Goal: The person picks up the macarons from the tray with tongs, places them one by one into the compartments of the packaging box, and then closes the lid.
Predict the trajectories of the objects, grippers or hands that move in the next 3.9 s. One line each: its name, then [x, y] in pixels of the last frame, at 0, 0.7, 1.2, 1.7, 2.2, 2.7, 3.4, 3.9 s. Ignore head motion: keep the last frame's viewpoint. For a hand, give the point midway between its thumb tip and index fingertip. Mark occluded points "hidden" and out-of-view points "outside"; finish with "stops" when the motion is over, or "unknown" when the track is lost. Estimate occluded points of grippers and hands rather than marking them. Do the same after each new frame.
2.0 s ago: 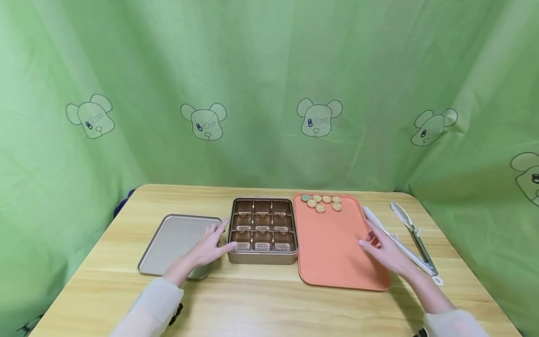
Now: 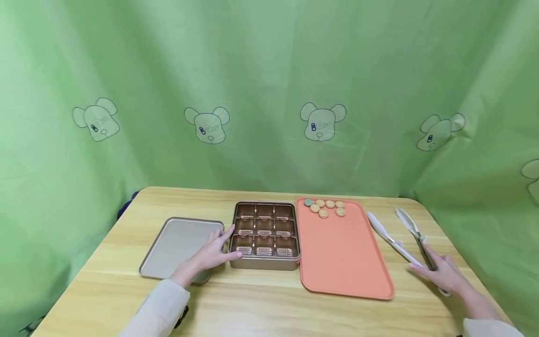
white and steel tongs: [414, 249] [414, 250] [415, 249] [416, 248] [407, 240] [398, 244] [395, 248] [393, 244]
right hand: [430, 252] [432, 249] [436, 249] [433, 251] [431, 246] [421, 248] [417, 251] [413, 245]

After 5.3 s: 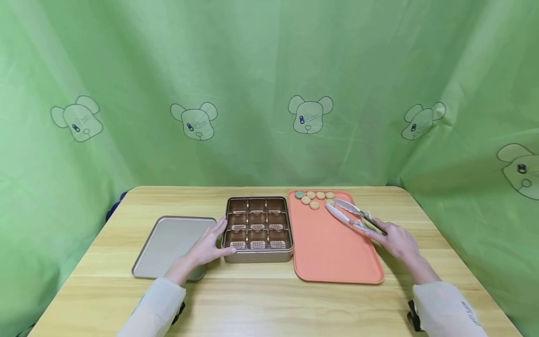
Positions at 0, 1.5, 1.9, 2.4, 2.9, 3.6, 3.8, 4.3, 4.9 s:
white and steel tongs: [362, 222] [359, 222] [349, 225] [338, 233] [333, 238] stops
tan macaron: [330, 202] [320, 203] [308, 207] [291, 220] [284, 230] [283, 233] [283, 233] [280, 245] [280, 245]
right hand: [380, 224] [381, 226] [373, 229] [361, 236] [355, 240] stops

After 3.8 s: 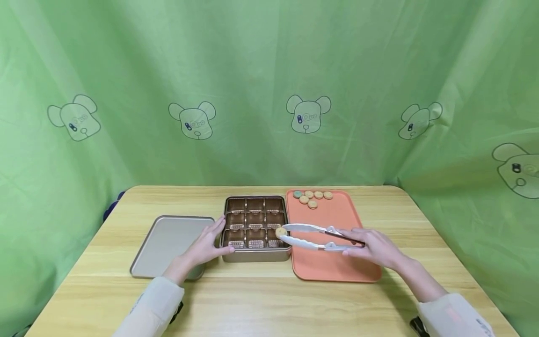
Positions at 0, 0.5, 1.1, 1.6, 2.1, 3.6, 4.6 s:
white and steel tongs: [330, 239] [330, 239] [332, 236] [341, 232] [349, 228] [350, 219] [349, 222]
tan macaron: [281, 232] [278, 245] stops
right hand: [352, 240] [352, 240] [354, 238] [364, 234] [371, 230] [369, 221] [369, 225]

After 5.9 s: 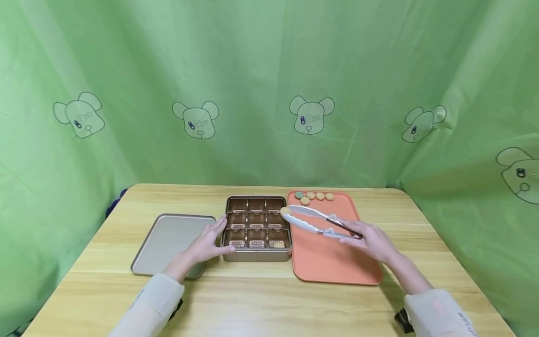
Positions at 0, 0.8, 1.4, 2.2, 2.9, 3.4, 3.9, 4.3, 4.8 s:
white and steel tongs: [330, 227] [310, 237] [307, 239] [317, 227] [338, 215] [339, 219] [334, 215] [334, 217] [337, 218]
tan macaron: [286, 212] [262, 231] [257, 244] stops
right hand: [352, 229] [332, 238] [329, 239] [338, 229] [357, 220] [357, 222] [351, 219] [351, 220] [356, 222]

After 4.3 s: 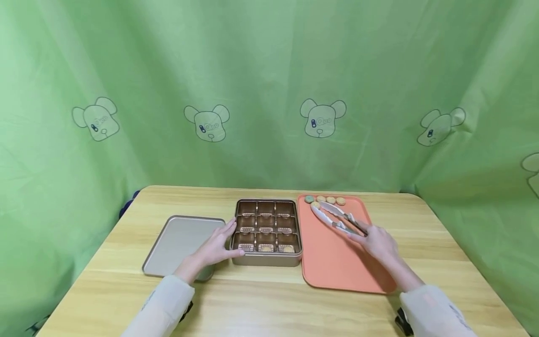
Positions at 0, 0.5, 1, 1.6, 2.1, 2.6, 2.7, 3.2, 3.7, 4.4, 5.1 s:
white and steel tongs: [345, 222] [349, 223] [340, 225] [323, 231] [307, 241] [298, 244] [297, 244] [297, 244] [300, 244] [323, 236] [342, 224]
tan macaron: [315, 205] [312, 204] [297, 203] [277, 210] [259, 225] [250, 231] [250, 231] [248, 240] [247, 248] stops
right hand: [363, 225] [368, 228] [362, 230] [344, 235] [329, 242] [321, 246] [320, 245] [318, 243] [322, 243] [346, 238] [364, 229]

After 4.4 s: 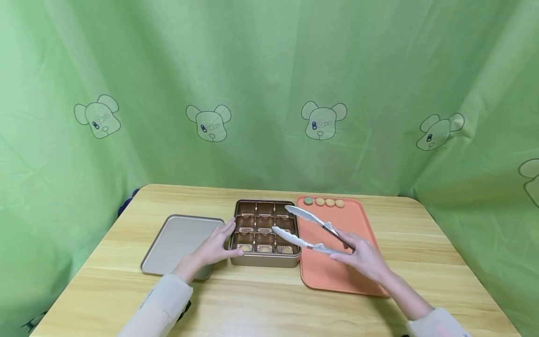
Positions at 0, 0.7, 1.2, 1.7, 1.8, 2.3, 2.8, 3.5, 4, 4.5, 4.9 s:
white and steel tongs: [322, 238] [341, 225] [358, 222] [370, 223] [370, 222] [369, 223] [368, 221] [371, 221] [363, 221] [354, 221] [349, 224]
tan macaron: [340, 203] [340, 203] [340, 203] [340, 203] [340, 203] [340, 203] [340, 203] [342, 201] [330, 200] [319, 199] [308, 201]
right hand: [344, 240] [363, 231] [378, 226] [387, 227] [388, 227] [387, 227] [385, 225] [389, 226] [382, 224] [375, 226] [371, 229]

